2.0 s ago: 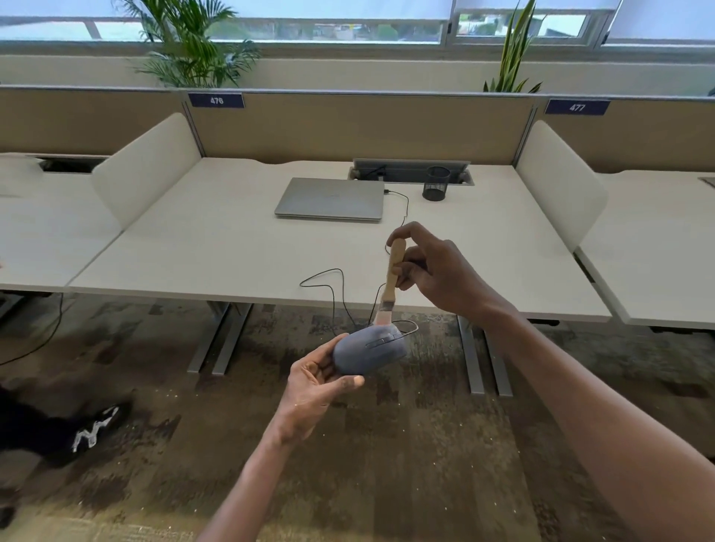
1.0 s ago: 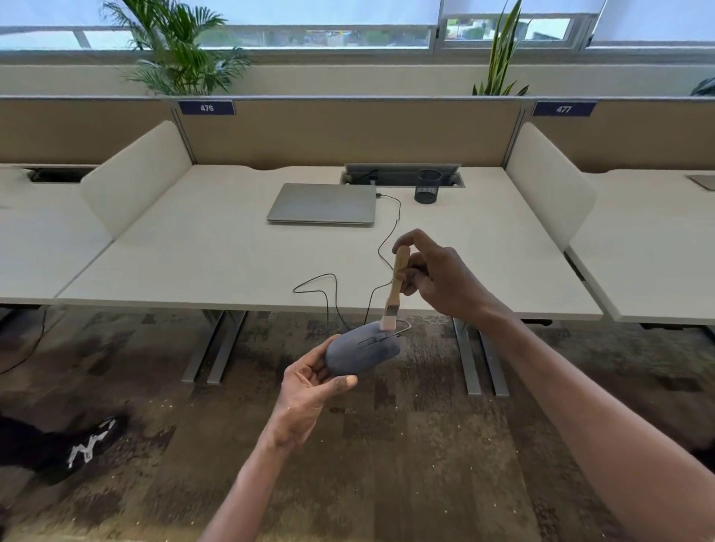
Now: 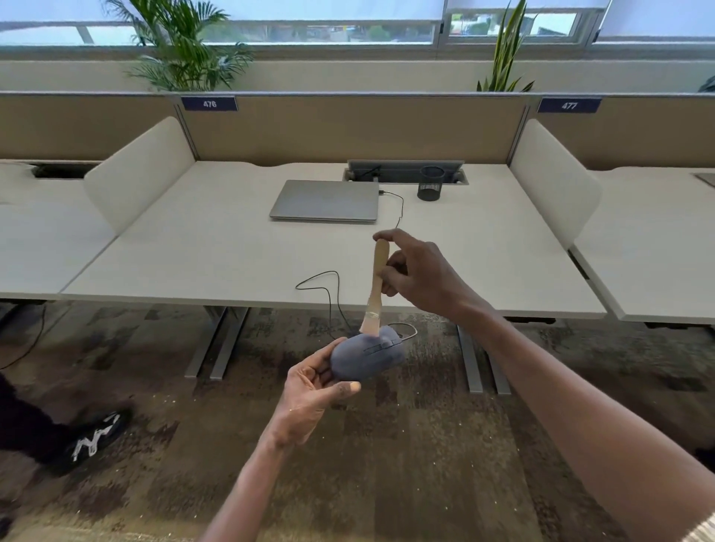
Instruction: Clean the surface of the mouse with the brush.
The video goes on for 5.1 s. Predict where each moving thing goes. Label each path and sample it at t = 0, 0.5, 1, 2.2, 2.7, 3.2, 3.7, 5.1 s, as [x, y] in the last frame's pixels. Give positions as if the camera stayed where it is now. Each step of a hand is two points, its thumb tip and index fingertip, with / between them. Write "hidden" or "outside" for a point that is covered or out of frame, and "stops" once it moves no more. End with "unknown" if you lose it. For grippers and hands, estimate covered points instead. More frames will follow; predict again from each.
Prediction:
small wooden-handled brush: [377, 287] [361, 282] [373, 301] [390, 285] [340, 318] [365, 280] [380, 285] [411, 275]
left hand: [359, 388]/[346, 342] [363, 386]/[347, 340] [361, 392]/[347, 343] [357, 377]/[342, 335] [366, 363]/[354, 334] [362, 373]/[345, 330] [359, 371]/[341, 331] [363, 384]/[345, 337]
right hand: [383, 269]/[376, 236] [369, 264]/[369, 241] [380, 278]/[387, 277] [395, 271]/[400, 245] [339, 301]/[335, 270] [370, 265]/[373, 236] [385, 268]/[389, 241] [419, 259]/[423, 233]

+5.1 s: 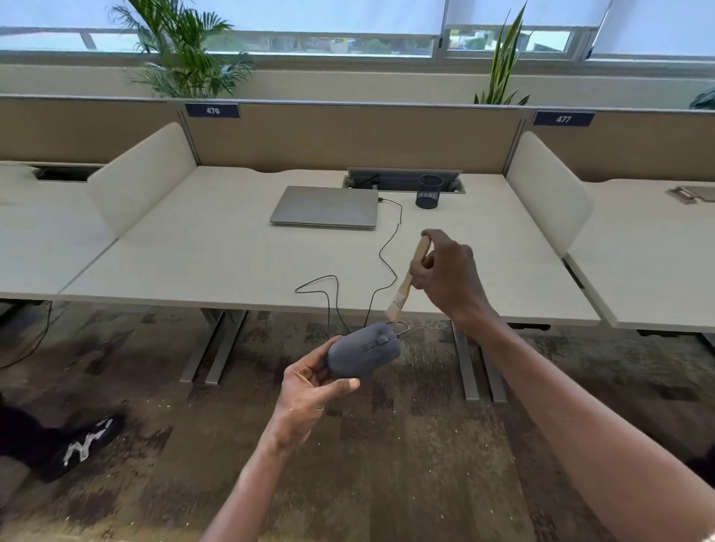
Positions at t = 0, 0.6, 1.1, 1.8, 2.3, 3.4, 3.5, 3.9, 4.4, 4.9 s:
dark gray wired mouse: [364, 351] [363, 349] [362, 347] [359, 340] [359, 339] [357, 329] [356, 329] [354, 330] [360, 337] [371, 343]
small wooden-handled brush: [410, 278] [414, 289] [419, 288] [413, 307] [417, 296] [428, 296] [428, 293] [409, 313] [429, 286] [419, 276]
left hand: [362, 384]/[345, 339] [360, 384]/[340, 339] [358, 384]/[342, 337] [360, 377]/[340, 333] [358, 376]/[339, 332] [353, 364]/[336, 324] [354, 364]/[337, 324] [350, 366]/[333, 327] [355, 375]/[340, 331] [367, 381]/[349, 335]
right hand: [418, 263]/[422, 238] [422, 273]/[423, 247] [430, 275]/[430, 249] [423, 289]/[431, 262] [428, 279]/[434, 254] [439, 285]/[449, 265] [438, 286]/[450, 264] [415, 306]/[429, 282] [437, 277]/[451, 252] [433, 261]/[441, 238]

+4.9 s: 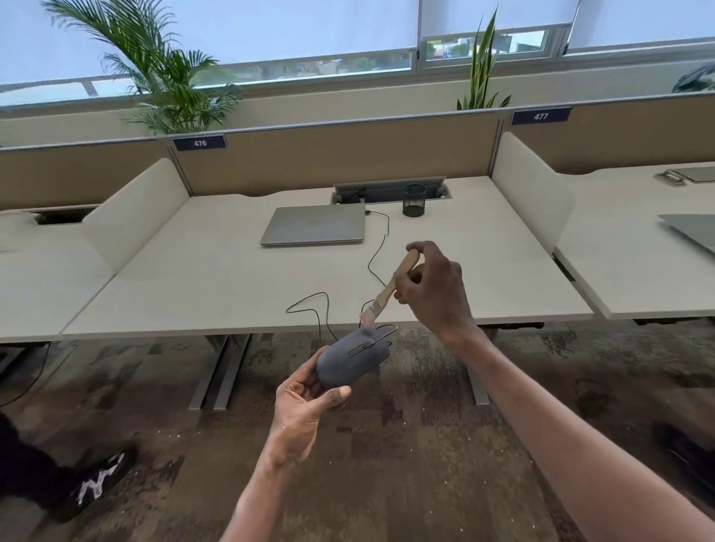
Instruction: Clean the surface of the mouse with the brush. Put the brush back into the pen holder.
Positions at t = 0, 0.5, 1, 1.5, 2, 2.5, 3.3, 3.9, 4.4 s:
dark gray wired mouse: [352, 358] [351, 357] [340, 347] [345, 322] [389, 295] [395, 256] [394, 212] [402, 202] [399, 206]
small wooden-handled brush: [391, 287] [408, 303] [407, 313] [434, 304] [470, 302] [463, 256] [433, 183] [426, 162] [417, 184]
left hand: [349, 397]/[330, 352] [345, 398]/[328, 353] [328, 393]/[319, 348] [343, 359]/[326, 327] [398, 323]/[371, 303] [414, 270]/[379, 266] [407, 223]/[382, 218] [415, 213]/[394, 207] [412, 216]/[391, 212]
right hand: [403, 271]/[409, 249] [418, 289]/[426, 263] [418, 300]/[419, 280] [442, 293]/[446, 274] [475, 292]/[479, 273] [467, 251]/[468, 233] [440, 176]/[436, 175] [437, 153]/[434, 159] [424, 176]/[419, 180]

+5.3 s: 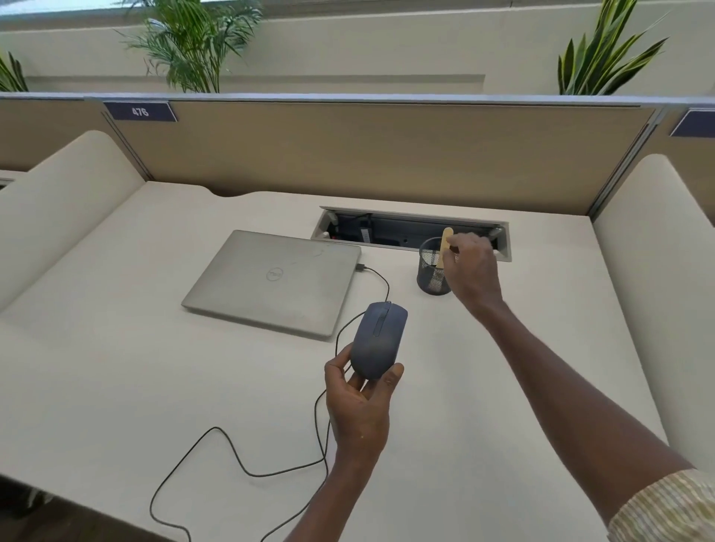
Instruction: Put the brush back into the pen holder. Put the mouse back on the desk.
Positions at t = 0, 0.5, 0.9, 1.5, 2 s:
dark gray wired mouse: [379, 340] [389, 348] [412, 367] [412, 397] [413, 401]
left hand: [398, 370]/[360, 350] [413, 375]/[371, 352] [403, 389]/[396, 361] [393, 408]/[410, 393] [394, 412]/[407, 416]
right hand: [451, 249]/[451, 243] [412, 350]/[406, 338] [430, 376]/[426, 354] [428, 414]/[422, 393] [431, 416]/[419, 408]

